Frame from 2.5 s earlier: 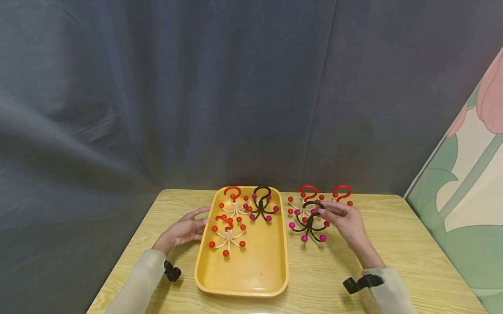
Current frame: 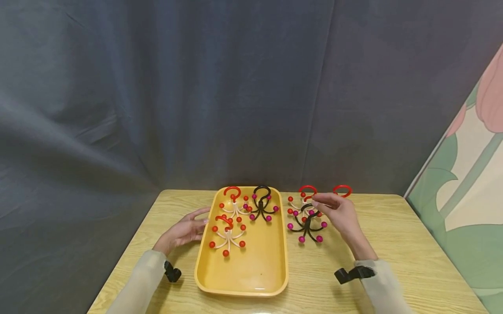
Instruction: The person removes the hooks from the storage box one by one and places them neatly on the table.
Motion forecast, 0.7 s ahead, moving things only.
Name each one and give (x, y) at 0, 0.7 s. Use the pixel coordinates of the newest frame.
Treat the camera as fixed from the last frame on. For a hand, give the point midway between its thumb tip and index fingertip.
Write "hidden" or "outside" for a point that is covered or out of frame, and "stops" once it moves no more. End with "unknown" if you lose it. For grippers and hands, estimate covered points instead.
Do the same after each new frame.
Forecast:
right hand: (319, 200) (279, 197)

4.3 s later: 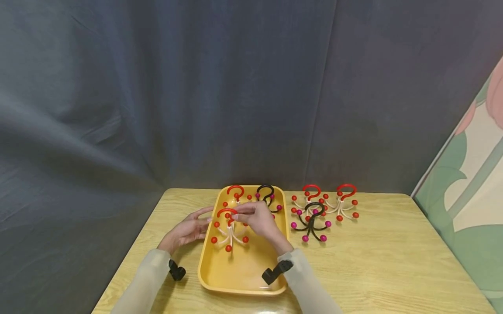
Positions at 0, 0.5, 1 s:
red and cream hook with red beads: (230, 230) (232, 225) (251, 221)
right hand: (238, 214) (242, 209) (263, 204)

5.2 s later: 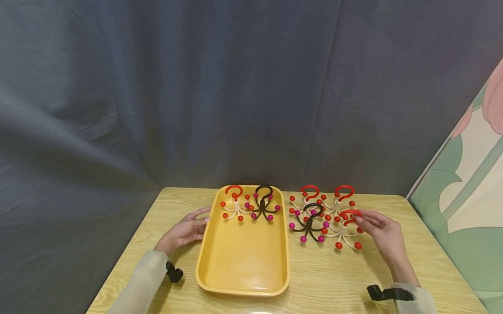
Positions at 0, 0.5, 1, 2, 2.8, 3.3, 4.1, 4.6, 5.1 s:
right hand: (362, 215) (364, 208) (354, 200) (289, 185) (275, 185) stops

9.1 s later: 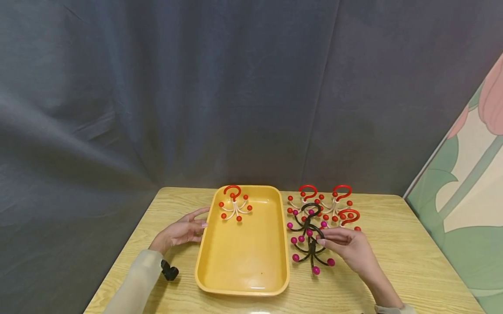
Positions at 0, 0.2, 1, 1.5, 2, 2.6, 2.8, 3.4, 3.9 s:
right hand: (325, 237) (324, 237) (324, 237) (325, 236) (324, 233) (318, 216) (312, 211) (279, 196) (259, 189)

